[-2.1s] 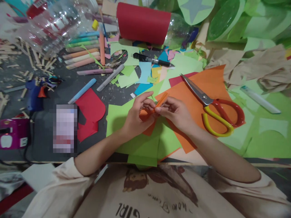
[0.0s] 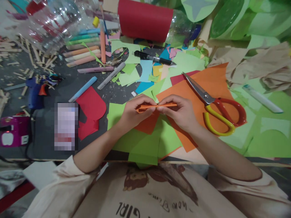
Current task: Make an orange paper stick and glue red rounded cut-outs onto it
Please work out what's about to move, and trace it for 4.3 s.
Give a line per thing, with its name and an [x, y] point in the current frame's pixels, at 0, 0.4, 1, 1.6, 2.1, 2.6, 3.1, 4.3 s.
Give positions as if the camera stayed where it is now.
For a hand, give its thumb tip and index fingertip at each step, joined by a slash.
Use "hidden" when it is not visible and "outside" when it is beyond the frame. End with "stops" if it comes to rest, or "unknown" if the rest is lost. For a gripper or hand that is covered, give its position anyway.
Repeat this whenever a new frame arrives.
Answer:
rolled orange paper stick: [158, 106] [161, 104] [161, 103] [162, 101] [158, 106] [156, 102] [156, 103] [155, 101]
left hand: [158, 108]/[155, 109] [157, 107]/[152, 106] [156, 104]/[149, 104] [155, 103]/[145, 102] [159, 110]/[149, 92] [155, 106]/[141, 84] [156, 106]/[146, 88] [154, 104]/[144, 86]
right hand: [155, 108]/[159, 108] [157, 105]/[162, 106] [158, 105]/[164, 104] [159, 103]/[165, 104] [155, 107]/[160, 109] [159, 105]/[159, 102] [158, 105]/[158, 104] [160, 104]/[160, 102]

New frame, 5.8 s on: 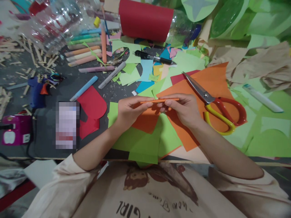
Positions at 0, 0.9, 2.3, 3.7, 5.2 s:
rolled orange paper stick: [160, 101] [159, 101] [165, 88] [158, 101] [159, 87]
left hand: [153, 103]/[152, 102] [154, 102]/[153, 101] [139, 89]/[136, 85] [151, 103]/[154, 101] [124, 79]/[131, 78]
right hand: [164, 101]/[160, 101] [165, 101]/[160, 102] [173, 93]/[167, 90] [161, 102]/[159, 101] [155, 108]/[158, 110]

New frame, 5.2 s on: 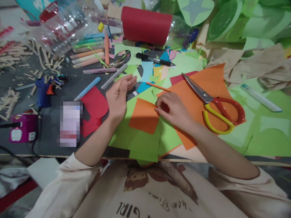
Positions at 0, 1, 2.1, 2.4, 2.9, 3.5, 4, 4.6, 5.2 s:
small orange paper rectangle: [145, 116] [158, 110] [153, 113] [153, 115] [154, 115] [154, 113] [154, 114] [154, 117] [152, 118]
left hand: [126, 79]/[133, 78] [136, 85]/[138, 85] [148, 101]/[154, 98] [147, 103]/[157, 102] [152, 104]/[155, 96] [152, 102]/[153, 100] [152, 102]/[152, 102] [154, 104]/[155, 105] [152, 103]/[154, 105]
right hand: [156, 108]/[159, 109] [164, 97]/[168, 97] [162, 100]/[163, 101] [162, 100]/[159, 106] [157, 103]/[156, 104] [159, 103]/[158, 101] [159, 103]/[159, 102] [157, 105]/[157, 106] [157, 105]/[159, 109]

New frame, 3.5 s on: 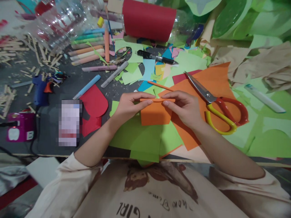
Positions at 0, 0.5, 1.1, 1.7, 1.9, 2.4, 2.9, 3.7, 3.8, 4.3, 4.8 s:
small orange paper rectangle: [156, 113] [155, 114] [155, 117] [153, 118] [154, 118] [155, 120] [156, 119] [153, 115] [153, 115] [154, 112] [155, 115]
left hand: [154, 102]/[155, 99] [154, 102]/[154, 101] [156, 103]/[157, 104] [154, 102]/[155, 104] [155, 103]/[156, 103] [155, 104]/[156, 105] [155, 106]/[156, 107] [151, 101]/[151, 102] [150, 101]/[151, 102] [149, 97]/[149, 97] [150, 101]/[151, 101]
right hand: [161, 102]/[160, 101] [161, 103]/[161, 102] [159, 105]/[159, 106] [159, 104]/[160, 109] [158, 105]/[159, 107] [162, 106]/[157, 109] [155, 107]/[156, 110] [158, 102]/[158, 104] [159, 102]/[159, 104] [164, 99]/[163, 101] [159, 103]/[158, 105]

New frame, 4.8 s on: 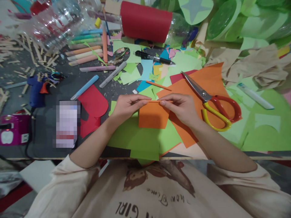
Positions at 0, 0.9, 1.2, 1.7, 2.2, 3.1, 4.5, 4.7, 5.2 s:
left hand: [149, 101]/[150, 101] [152, 104]/[152, 106] [153, 105]/[153, 105] [153, 104]/[154, 103] [151, 104]/[154, 103] [153, 106]/[154, 106] [152, 103]/[152, 105] stops
right hand: [158, 102]/[157, 104] [157, 106]/[155, 107] [157, 105]/[155, 106] [158, 105]/[155, 105] [156, 106]/[154, 104] [155, 106]/[157, 110] [157, 103]/[158, 110] [157, 103]/[157, 109] [156, 105]/[156, 107]

